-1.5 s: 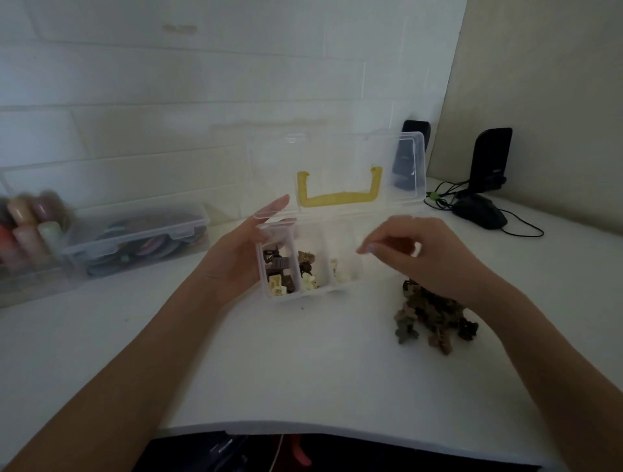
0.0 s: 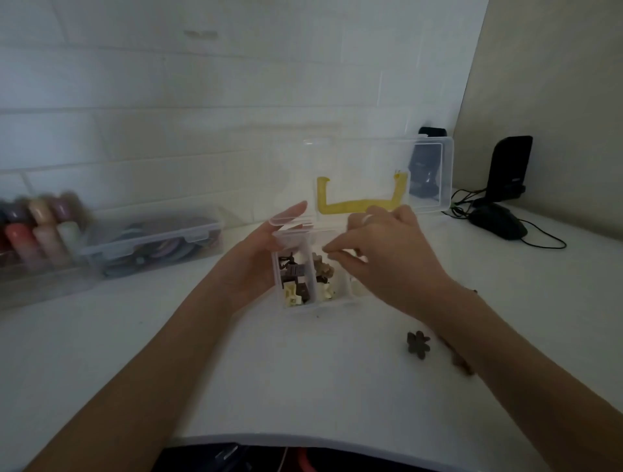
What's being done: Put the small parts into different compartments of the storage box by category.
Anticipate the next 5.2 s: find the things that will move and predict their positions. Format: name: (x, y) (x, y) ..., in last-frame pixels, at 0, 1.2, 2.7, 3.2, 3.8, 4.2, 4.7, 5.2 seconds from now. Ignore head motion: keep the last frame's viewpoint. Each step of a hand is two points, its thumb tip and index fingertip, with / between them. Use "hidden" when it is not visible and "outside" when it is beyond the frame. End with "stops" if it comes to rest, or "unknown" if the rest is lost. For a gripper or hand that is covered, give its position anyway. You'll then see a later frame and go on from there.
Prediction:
clear storage box with yellow handle: (360, 226) (342, 223) (354, 227) stops
gray-brown flower hair clip: (418, 344) (417, 336) (317, 254) (313, 254) (311, 253) (311, 253) (313, 253) hidden
light brown flower hair clip: hidden hidden hidden hidden hidden (402, 298) (387, 285) (312, 252)
left hand: (294, 243)/(311, 207) (279, 233)/(297, 206) (288, 244)/(309, 208) (280, 242)/(305, 208) (280, 246)/(305, 207) (280, 243)/(304, 206) (284, 241)/(306, 207) (289, 239)/(309, 206)
right hand: (328, 249)/(320, 252) (400, 348)/(402, 341) (384, 247)/(376, 245) (452, 292)/(430, 298) (408, 316)/(391, 301) (404, 303)/(393, 294) (386, 288)/(382, 277) (305, 246)/(303, 250)

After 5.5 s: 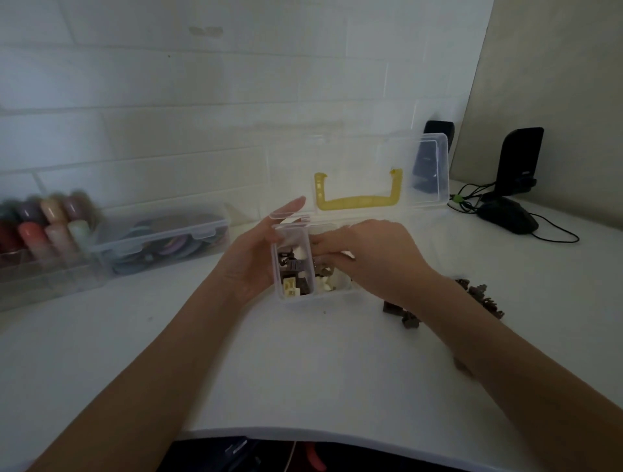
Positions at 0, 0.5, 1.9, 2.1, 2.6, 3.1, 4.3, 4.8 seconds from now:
dark brown square hair clip: (392, 308) (395, 306) (291, 262) hidden hidden hidden hidden hidden
brown flower hair clip: (410, 320) (410, 320) hidden hidden (407, 315) (396, 305) (318, 248) (320, 248)
right hand: (313, 244)/(301, 243) (397, 296)/(397, 297) (280, 253)/(287, 245) (280, 252)/(287, 247) (395, 312)/(390, 306) (394, 306)/(384, 300) (352, 230)/(337, 217) (478, 245)/(467, 243)

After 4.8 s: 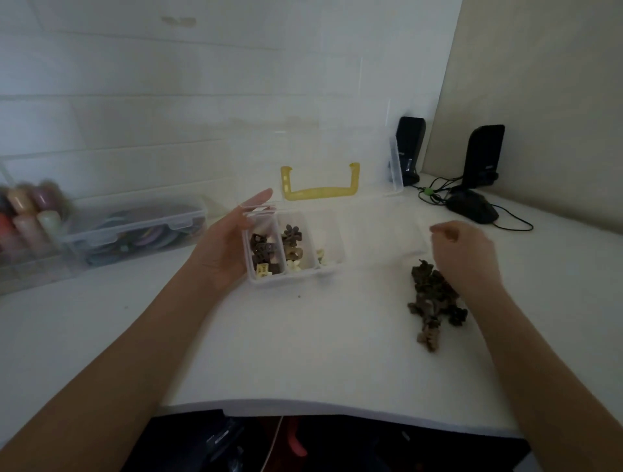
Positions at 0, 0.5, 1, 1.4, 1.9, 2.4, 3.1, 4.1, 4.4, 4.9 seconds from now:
clear storage box with yellow handle: (325, 210) (314, 209) (312, 208) (313, 208) (315, 207) (316, 207) stops
pile of small brown hair clips: (434, 303) (423, 311) (402, 327) (344, 305) (326, 300) (337, 308) stops
small gray-brown claw clip: hidden hidden hidden hidden hidden (347, 283) (354, 253) (338, 259) stops
left hand: (264, 225)/(281, 195) (257, 221)/(267, 196) (251, 223)/(264, 195) (256, 219)/(272, 193) (257, 219)/(276, 192) (255, 217)/(275, 191) (253, 220)/(275, 190) (263, 221)/(273, 186) (256, 229)/(268, 185) (256, 229)/(270, 189)
right hand: (439, 232)/(431, 231) (410, 248)/(396, 264) (376, 285)/(365, 266) (316, 306)/(312, 277) (293, 313)/(295, 280) (347, 279)/(330, 276) (361, 246)/(357, 250) (338, 241)/(334, 242) (325, 285)/(307, 272) (321, 285)/(315, 286)

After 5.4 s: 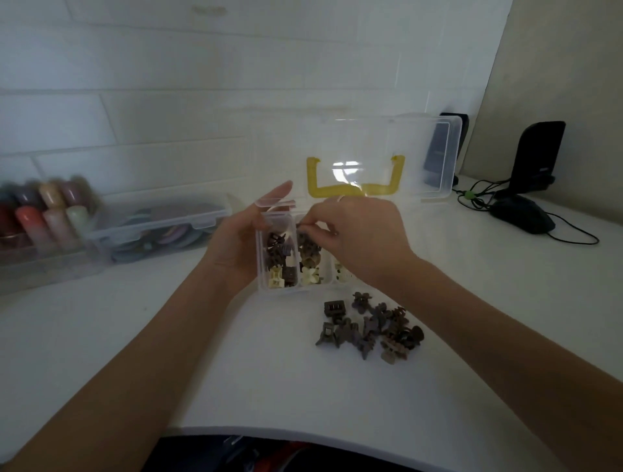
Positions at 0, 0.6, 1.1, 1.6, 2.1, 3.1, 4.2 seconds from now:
dark brown square hair clip: (334, 309) (334, 309) (334, 314) (336, 263) (377, 228) (269, 276) (278, 277)
gray-brown flower hair clip: (327, 336) (327, 336) (327, 336) (327, 336) (327, 336) (327, 336) (328, 282)
right hand: (299, 217)/(302, 222) (322, 225)/(317, 222) (335, 309)/(305, 297) (344, 268)/(337, 262) (377, 229)/(383, 231) (259, 267)/(258, 270) (329, 291)/(334, 278)

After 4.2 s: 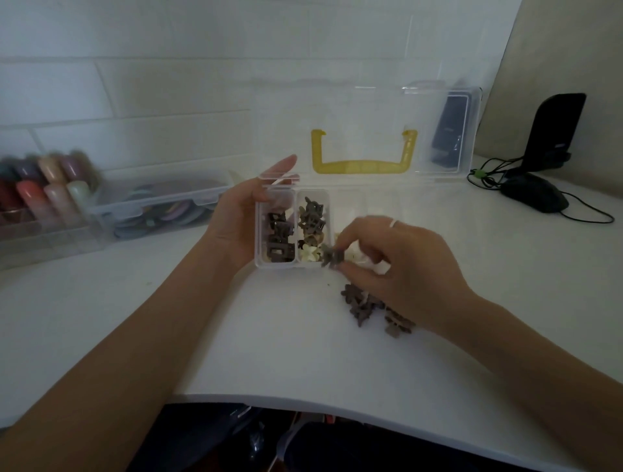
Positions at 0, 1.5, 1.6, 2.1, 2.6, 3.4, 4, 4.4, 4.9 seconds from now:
clear storage box with yellow handle: (363, 185) (360, 184) (360, 183) (361, 181) (351, 179) (354, 180) stops
gray-brown flower hair clip: (332, 256) (313, 244) (312, 244) hidden hidden hidden hidden hidden hidden
gray-brown flower hair clip: (351, 295) (351, 295) (355, 295) (310, 213) hidden hidden hidden hidden hidden
gray-brown flower hair clip: (365, 278) (365, 278) (365, 278) (365, 278) (365, 278) (366, 278) (315, 231) (316, 234) hidden
right hand: (332, 264)/(337, 252) (348, 284)/(329, 271) (349, 283)/(336, 277) (313, 200)/(317, 206) (312, 217)/(299, 217) (356, 262)/(346, 259) (309, 210)/(304, 212) (354, 259)/(343, 256) (345, 308)/(333, 302)

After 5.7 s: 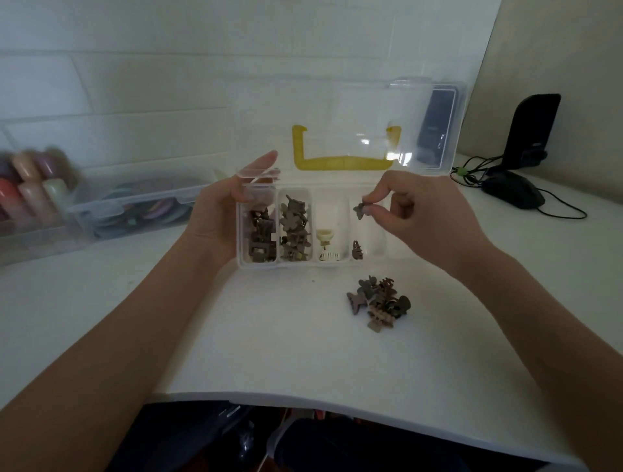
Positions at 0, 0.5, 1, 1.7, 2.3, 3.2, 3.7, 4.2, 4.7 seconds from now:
clear storage box with yellow handle: (346, 180) (343, 179) (329, 177) (328, 177) (335, 178) (366, 187) (332, 181) (328, 178) (344, 177)
small gray-brown claw clip: (357, 250) (354, 249) (345, 244) (344, 243) hidden hidden hidden (347, 240) (357, 250)
gray butterfly hair clip: (362, 209) (369, 194) (382, 195) (374, 242) hidden hidden hidden hidden (389, 249)
gray-brown flower hair clip: (367, 286) (367, 286) (367, 286) (368, 282) (338, 240) (317, 206) hidden hidden hidden
gray bow-shaped hair clip: (355, 302) (355, 302) (355, 302) (355, 302) (355, 302) (355, 302) (355, 302) (349, 288) (367, 197)
tan claw hair clip: (379, 318) (379, 318) (379, 318) (379, 318) (379, 318) (379, 318) (379, 318) (362, 315) (361, 315)
left hand: (256, 199)/(284, 159) (257, 197)/(282, 156) (244, 191)/(274, 154) (244, 190)/(273, 154) (253, 190)/(279, 158) (285, 199)/(307, 172) (254, 190)/(277, 166) (250, 190)/(273, 164) (260, 197)/(285, 161)
right hand: (364, 205)/(370, 205) (377, 190)/(381, 191) (380, 191)/(392, 198) (364, 284)/(354, 272) (344, 236)/(331, 230) (329, 204)/(315, 193) (333, 256)/(332, 250) (343, 294)/(346, 285) (359, 201)/(374, 196)

